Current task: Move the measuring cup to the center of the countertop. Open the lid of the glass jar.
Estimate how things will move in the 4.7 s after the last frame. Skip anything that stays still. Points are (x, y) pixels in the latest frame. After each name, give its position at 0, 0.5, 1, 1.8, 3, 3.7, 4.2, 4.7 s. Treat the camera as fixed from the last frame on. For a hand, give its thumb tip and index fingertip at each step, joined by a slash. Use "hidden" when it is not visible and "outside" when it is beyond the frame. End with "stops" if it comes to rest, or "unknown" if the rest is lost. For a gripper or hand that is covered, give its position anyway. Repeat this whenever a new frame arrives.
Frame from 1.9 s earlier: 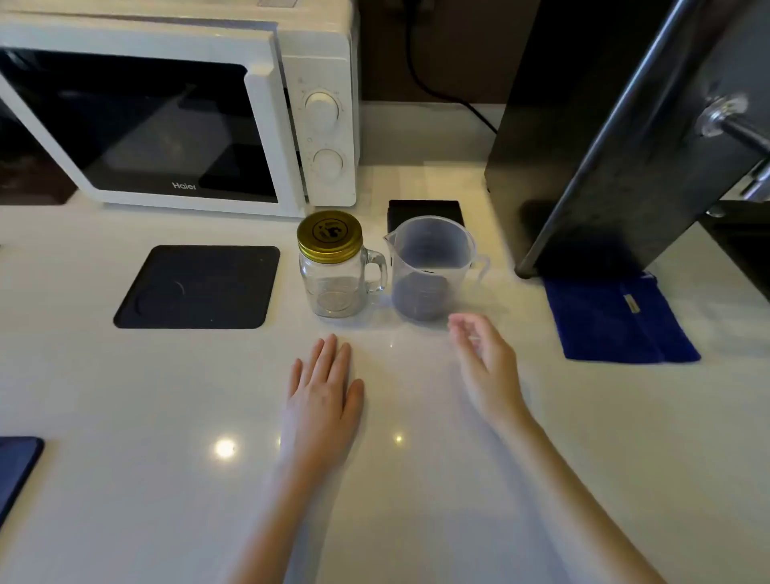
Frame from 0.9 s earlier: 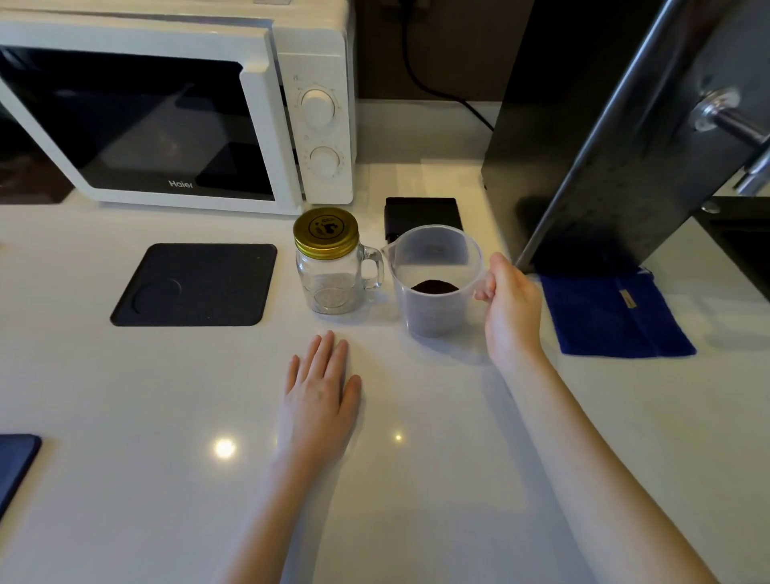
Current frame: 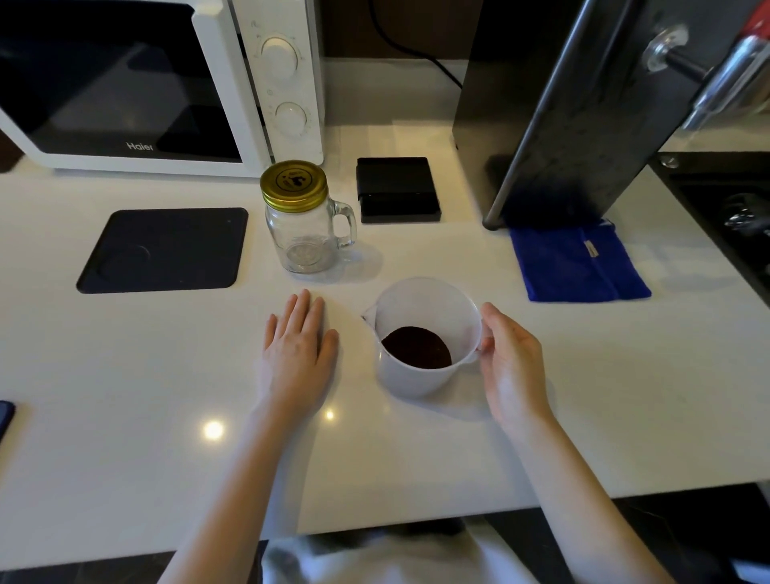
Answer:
glass jar with handle: (301, 231) (301, 231) (301, 231) (298, 240) (299, 348) (300, 348) (302, 340) (298, 338)
gold metal jar lid: (294, 184) (294, 184) (294, 184) (286, 189) (289, 305) (270, 266) (353, 268) (364, 283)
left hand: (329, 325)/(315, 292) (331, 324)/(316, 290) (312, 294)/(294, 271) (306, 267)/(286, 236) (308, 379)/(282, 332) (316, 377)/(275, 318) stops
right hand: (477, 313)/(494, 346) (437, 260)/(427, 276) (349, 229)/(341, 201) (336, 230)/(334, 222) (339, 291)/(344, 310) (281, 317)/(243, 240) (368, 298)/(337, 252) (377, 316)/(362, 261)

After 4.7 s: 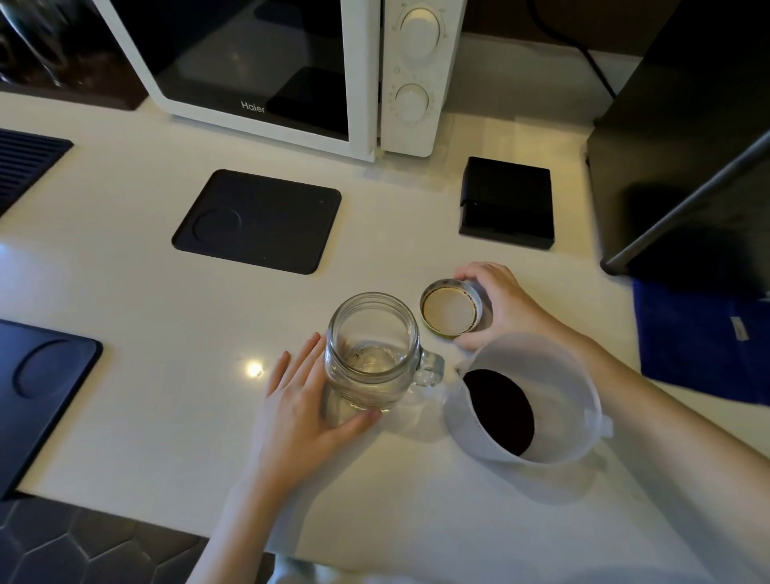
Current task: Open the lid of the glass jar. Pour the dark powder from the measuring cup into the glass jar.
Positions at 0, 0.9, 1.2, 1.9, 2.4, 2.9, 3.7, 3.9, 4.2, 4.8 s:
translucent plastic measuring cup: (523, 400) (523, 400) (523, 400) (523, 400) (523, 400) (523, 400) (516, 392) (515, 388) (516, 379) (570, 315)
glass jar with handle: (372, 358) (372, 360) (374, 357) (371, 345) (387, 362) (385, 359) (385, 357) (386, 363) (387, 365) (421, 340)
left hand: (383, 404)/(357, 331) (418, 387)/(348, 309) (402, 398)/(344, 314) (384, 384)/(335, 318) (334, 363)/(336, 341) (330, 368)/(349, 361) (329, 376)/(348, 360) (312, 355)/(340, 348) (335, 337)/(343, 363) (365, 281)/(342, 327)
right hand: (455, 346)/(453, 279) (360, 252)/(331, 309) (397, 247)/(360, 302) (378, 246)/(345, 290) (408, 309)/(407, 323) (592, 339)/(561, 341) (588, 359)/(582, 401) (580, 346)/(597, 391) (573, 339)/(571, 360) (652, 261)/(647, 269)

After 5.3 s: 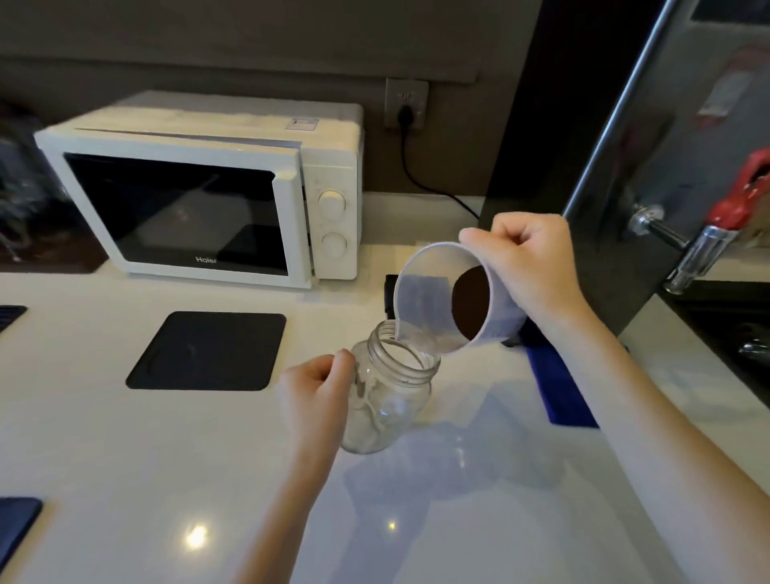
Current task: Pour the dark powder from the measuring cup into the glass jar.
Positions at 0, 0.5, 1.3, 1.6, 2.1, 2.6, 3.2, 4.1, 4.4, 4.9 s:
translucent plastic measuring cup: (457, 297) (445, 307) (444, 280) (447, 277) (445, 282) (447, 281) (443, 282) (437, 283) (438, 284) (443, 274)
glass jar with handle: (386, 390) (393, 395) (406, 376) (410, 375) stops
left hand: (342, 360)/(324, 393) (348, 369)/(337, 407) (361, 346)/(353, 395) (367, 344)/(355, 395) (367, 345)/(359, 390) (368, 345)/(361, 389) (370, 348)/(364, 394) (368, 354)/(356, 391) (369, 354)/(364, 392) (370, 354)/(367, 388)
right hand: (464, 224)/(486, 265) (432, 233)/(462, 267) (423, 209)/(450, 236) (425, 208)/(449, 236) (420, 209)/(442, 236) (422, 210)/(445, 240) (415, 219)/(440, 247) (406, 225)/(432, 254) (402, 228)/(426, 256) (404, 233)/(429, 266)

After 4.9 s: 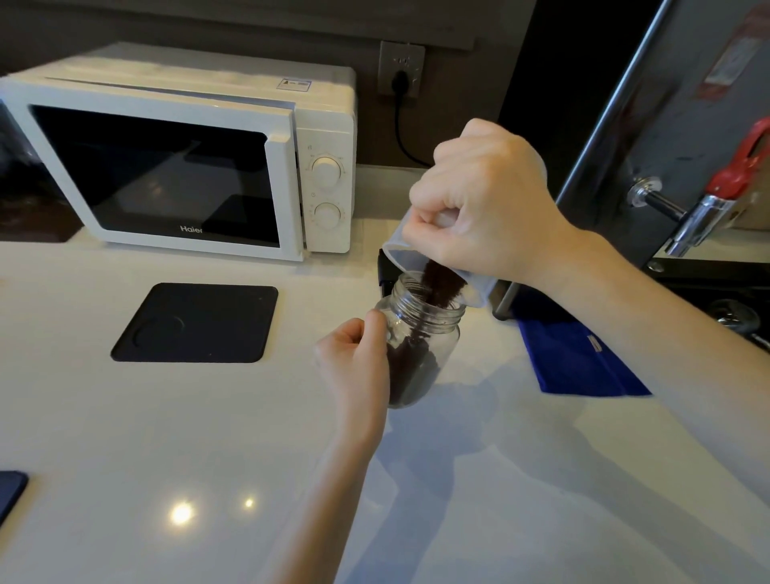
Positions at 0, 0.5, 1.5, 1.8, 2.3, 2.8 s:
translucent plastic measuring cup: (460, 232) (460, 217) (457, 203) (450, 209) (445, 224) (464, 281)
glass jar with handle: (417, 342) (418, 341) (417, 333) (416, 333) (415, 338) (393, 371)
left hand: (373, 320)/(372, 354) (373, 322)/(370, 355) (375, 309)/(373, 338) (378, 307)/(372, 344) (374, 312)/(369, 345) (334, 341)/(332, 367)
right hand: (416, 192)/(443, 225) (409, 201)/(438, 230) (409, 200)/(439, 242) (419, 195)/(448, 240) (433, 190)/(463, 230) (496, 228)/(506, 250)

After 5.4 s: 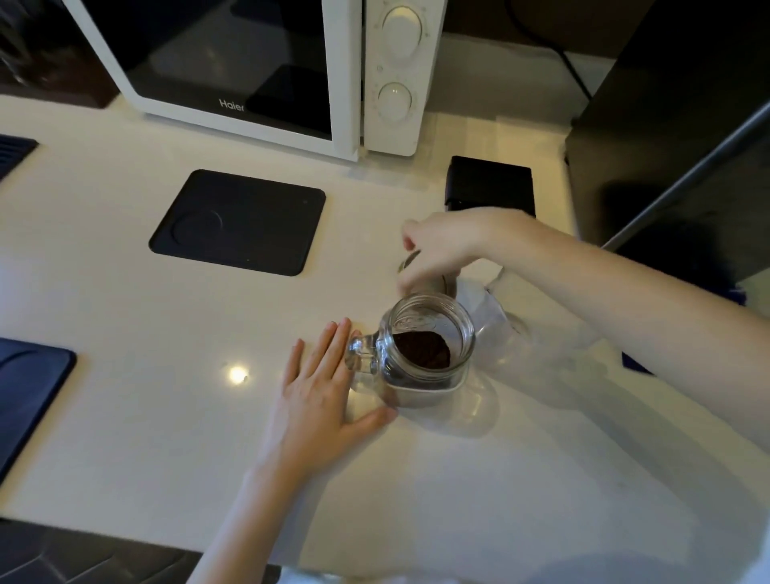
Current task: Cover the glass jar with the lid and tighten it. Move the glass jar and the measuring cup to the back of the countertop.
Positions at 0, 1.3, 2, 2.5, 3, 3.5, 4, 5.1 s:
glass jar with handle: (422, 353) (419, 363) (418, 360) (419, 362) (416, 365) (417, 362) (418, 368) (408, 374)
gold metal jar lid: (427, 276) (431, 341) (430, 340) (430, 339) (428, 340) (428, 337) (429, 343) (414, 332)
left hand: (395, 402)/(365, 328) (440, 410)/(407, 288) (440, 388)/(415, 305) (441, 386)/(418, 304) (444, 392)/(417, 303) (438, 393)/(418, 308) (434, 388)/(425, 313) (368, 315)/(371, 361)
right hand: (399, 291)/(416, 255) (405, 384)/(438, 311) (446, 385)/(464, 331) (428, 381)/(445, 311) (422, 385)/(425, 296) (404, 375)/(395, 289) (389, 375)/(427, 306) (437, 420)/(431, 401)

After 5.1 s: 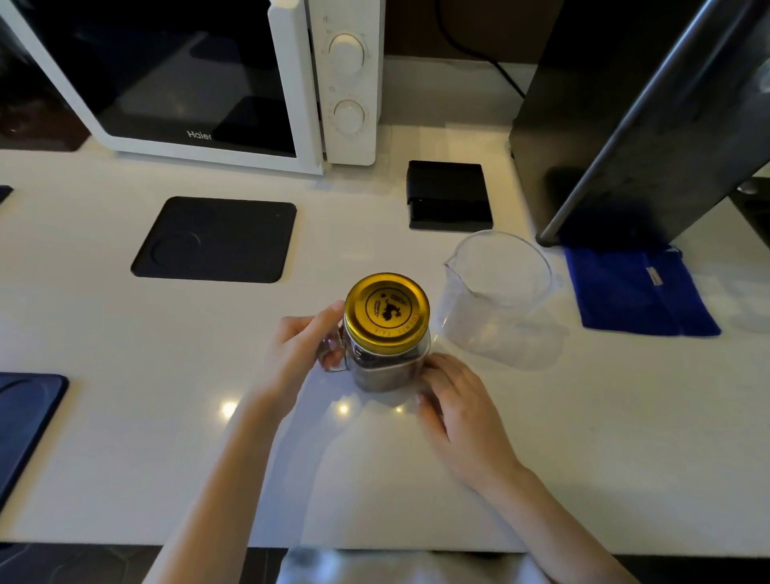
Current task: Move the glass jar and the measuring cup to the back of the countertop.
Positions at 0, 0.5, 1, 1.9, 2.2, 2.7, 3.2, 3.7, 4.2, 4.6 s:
translucent plastic measuring cup: (494, 289) (494, 289) (494, 289) (494, 289) (494, 289) (494, 289) (494, 289) (494, 289) (494, 289) (491, 271)
glass jar with handle: (386, 350) (360, 298) (356, 231) (378, 213) (376, 223) (382, 220) stops
gold metal jar lid: (386, 311) (358, 256) (353, 191) (377, 176) (376, 182) (383, 179) stops
left hand: (343, 301)/(352, 344) (307, 256)/(313, 298) (315, 234)/(343, 257) (393, 241)/(398, 249) (384, 246)/(346, 186) (403, 241)/(353, 195) (401, 240)/(355, 193) (387, 341)/(371, 298) stops
right hand: (420, 393)/(414, 379) (399, 362)/(394, 335) (387, 346)/(384, 318) (383, 345)/(383, 319) (385, 345)/(383, 318) (385, 346)/(383, 320) (385, 346)/(383, 321) (405, 352)/(396, 348) (459, 340)/(523, 312) (453, 305)/(517, 280)

